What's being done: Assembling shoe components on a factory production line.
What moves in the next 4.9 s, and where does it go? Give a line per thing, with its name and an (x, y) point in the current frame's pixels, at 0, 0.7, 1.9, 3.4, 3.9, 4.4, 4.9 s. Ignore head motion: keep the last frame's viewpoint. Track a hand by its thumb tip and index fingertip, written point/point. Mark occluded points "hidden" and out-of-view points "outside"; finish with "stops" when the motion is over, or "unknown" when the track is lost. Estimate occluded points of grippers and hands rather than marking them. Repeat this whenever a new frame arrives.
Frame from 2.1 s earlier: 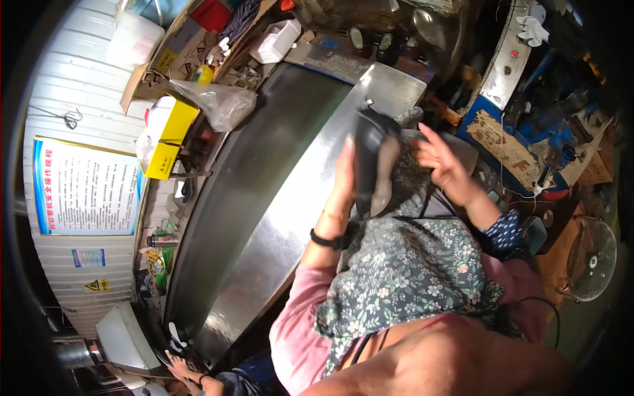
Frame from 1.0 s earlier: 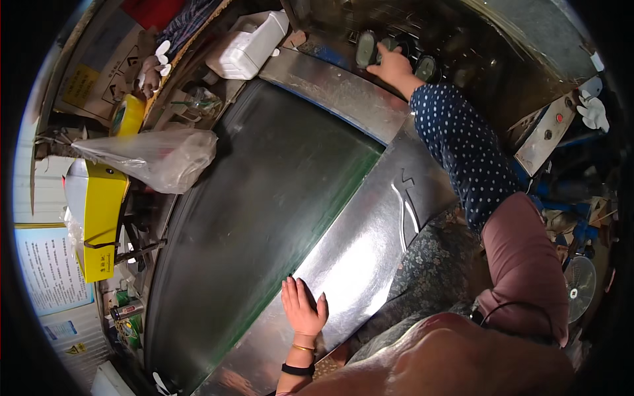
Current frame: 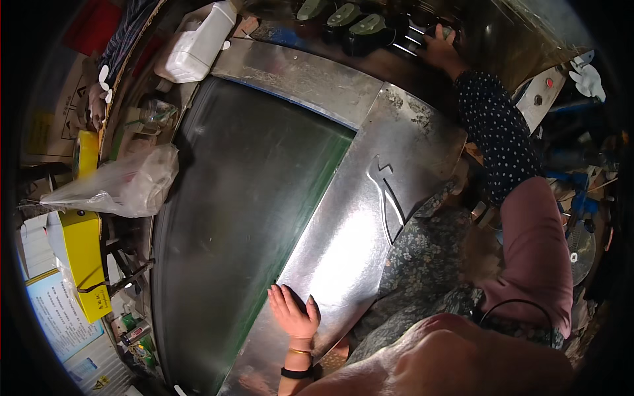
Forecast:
black shoe with white insole: hidden hidden hidden (208, 346) (212, 347) (423, 308) outside
right hand: (415, 51)/(424, 34) (413, 127)/(401, 121) (432, 254)/(426, 246) (434, 266)/(430, 259) (424, 278)/(421, 271) (421, 318)/(440, 255) outside/(416, 381)

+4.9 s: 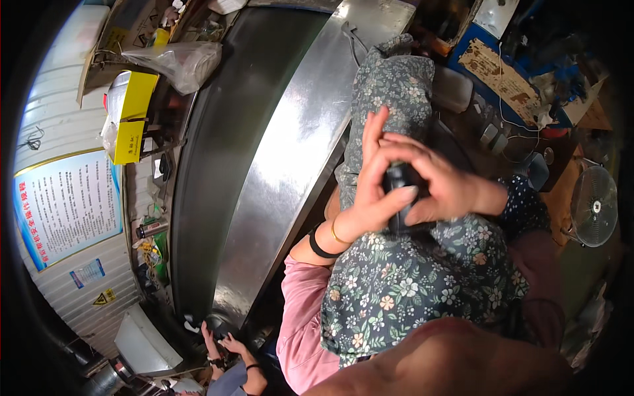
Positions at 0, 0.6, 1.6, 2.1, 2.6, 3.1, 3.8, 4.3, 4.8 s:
black shoe with white insole: (402, 193) (402, 112) (388, 85) (387, 101) (391, 112) (354, 133) (345, 127) stops
metal lasting pliers: (354, 40) (354, 40) (354, 40) (354, 40) (354, 40) (369, 34) (335, 86) (317, 59) (330, 59)
left hand: (408, 188)/(414, 154) (355, 73)/(378, 67) (392, 91)/(387, 75) (404, 105)/(388, 71) (408, 123)/(373, 68) (352, 124)/(313, 114) (369, 130)/(338, 119) stops
right hand: (409, 221)/(390, 148) (392, 60)/(379, 56) (396, 85)/(376, 85) (398, 90)/(382, 69) (383, 76)/(370, 69) (357, 63)/(368, 49) (345, 80)/(356, 92) (330, 73)/(343, 80) (349, 68)/(357, 82)

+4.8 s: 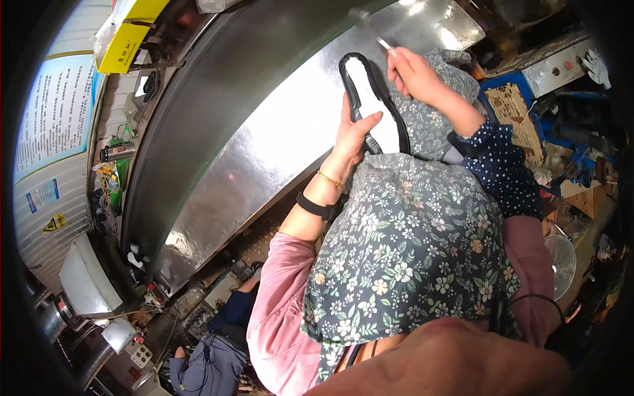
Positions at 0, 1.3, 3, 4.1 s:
black shoe with white insole: (373, 104) (412, 75) outside outside
metal lasting pliers: (376, 35) (383, 45) (383, 45) (377, 50)
left hand: (380, 117)/(359, 92) (391, 125)/(379, 73) (402, 165)/(405, 141) (305, 107)/(286, 87)
right hand: (392, 51)/(392, 68) (436, 26)/(406, 43) unknown

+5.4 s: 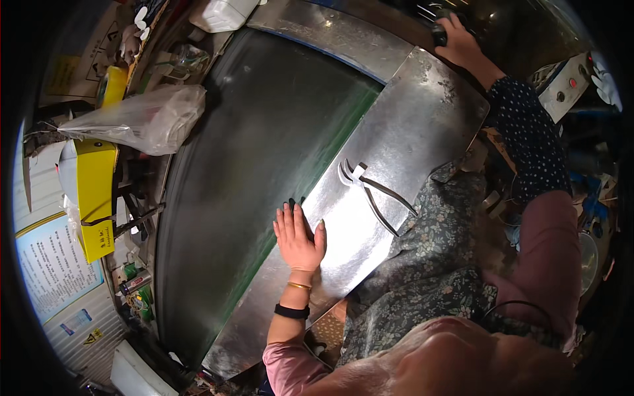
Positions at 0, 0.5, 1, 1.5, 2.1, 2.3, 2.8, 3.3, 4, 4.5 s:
black shoe with white insole: (442, 30) (457, 31) hidden hidden hidden hidden hidden hidden hidden hidden
left hand: (321, 224)/(296, 206) (319, 223)/(295, 205) (317, 213)/(293, 196) (325, 246)/(308, 228) (316, 283)/(304, 268) stops
right hand: (440, 46)/(437, 19) (444, 34)/(451, 24) (430, 262)/(430, 249) (431, 250)/(430, 238) (432, 250)/(431, 240) (432, 254)/(432, 244) (434, 249)/(434, 238) (433, 252)/(433, 240) (432, 250)/(430, 238) (421, 269)/(417, 252)

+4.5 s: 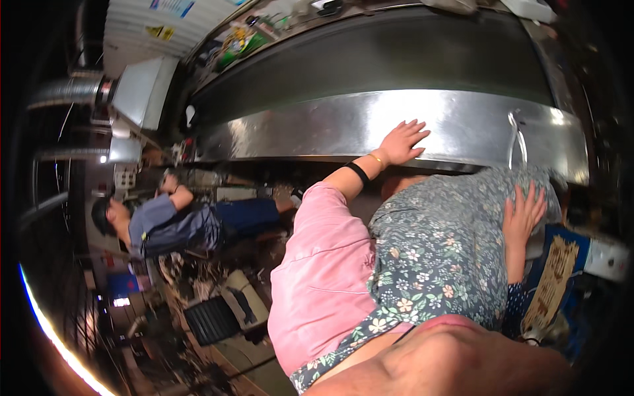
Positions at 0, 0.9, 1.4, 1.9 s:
black leather shoe on a last: hidden (304, 63) (306, 70) (318, 48)
left hand: (422, 150)/(427, 132) (331, 88)/(304, 79) (310, 62)/(294, 81) (354, 56)/(342, 47)
right hand: (509, 199)/(519, 183) (510, 211)/(521, 199) (509, 216)/(520, 204) (508, 215)/(519, 203)

